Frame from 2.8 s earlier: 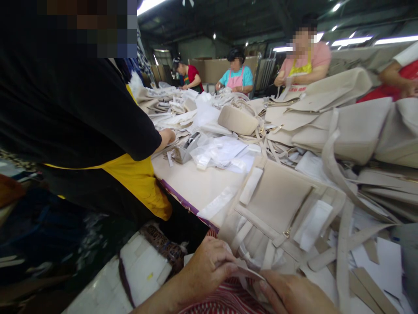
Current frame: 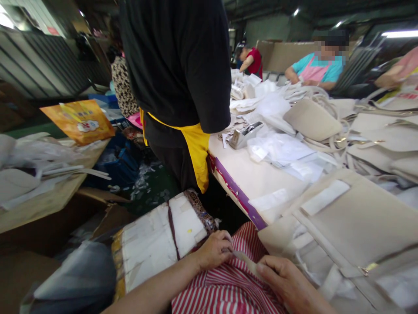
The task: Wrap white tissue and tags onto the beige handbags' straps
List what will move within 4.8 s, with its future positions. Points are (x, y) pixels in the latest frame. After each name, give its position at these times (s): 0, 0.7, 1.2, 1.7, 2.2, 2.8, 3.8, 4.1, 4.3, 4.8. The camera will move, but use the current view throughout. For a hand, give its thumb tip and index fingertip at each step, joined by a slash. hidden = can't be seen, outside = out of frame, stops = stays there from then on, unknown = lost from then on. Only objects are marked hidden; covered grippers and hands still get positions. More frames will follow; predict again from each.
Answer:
beige handbag strap: (246, 260) (237, 262) (224, 258) (216, 248) (277, 254) outside hidden outside outside outside
translucent strap wrapper: (234, 253) (217, 257) (204, 249) (181, 246) (241, 247) (276, 245) (297, 254) (298, 254) (303, 255) (307, 252)
left hand: (233, 257)/(235, 254) (215, 250)/(213, 256) (204, 238)/(199, 247) (177, 231)/(173, 242) (235, 240)/(236, 248) (269, 241)/(264, 246) (290, 254)/(290, 243) (284, 245)/(279, 251) (290, 247)/(286, 252) (296, 243)/(291, 249)
right hand: (255, 264)/(265, 285) (251, 265)/(252, 281) (252, 275)/(246, 268) (233, 252)/(231, 253) (247, 251)/(249, 254) (292, 246)/(285, 233) (295, 249)/(289, 259) (319, 256)/(310, 251) (315, 256)/(305, 237) (312, 249)/(308, 261)

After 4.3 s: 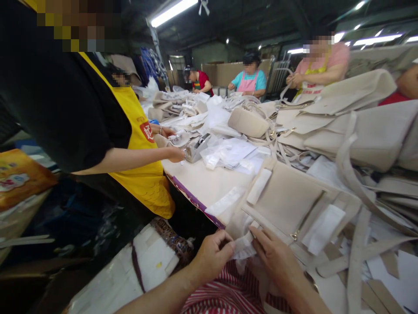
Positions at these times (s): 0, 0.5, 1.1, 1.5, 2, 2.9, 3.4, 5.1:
beige handbag strap: (244, 240) (256, 234) (236, 239) (214, 239) (196, 234) stops
translucent strap wrapper: (243, 248) (243, 243) (241, 245) (237, 243) (241, 235) hidden hidden hidden
white tissue strip: (224, 201) (224, 201) (224, 201) (224, 201) (223, 203) (203, 211) (203, 218) (27, 244)
left hand: (233, 244)/(233, 250) (238, 239)/(237, 246) (235, 259)/(237, 261) (217, 261)/(218, 259) (210, 209)/(210, 218) (185, 205)/(184, 215) (194, 207)/(196, 213) (89, 235)/(93, 246)
right hand: (258, 243)/(250, 228) (249, 239)/(251, 250) (258, 228)/(258, 236) (265, 223)/(262, 227) (261, 230)/(258, 226) (218, 215)/(219, 205) (205, 221)/(202, 210) (227, 165)/(232, 154)

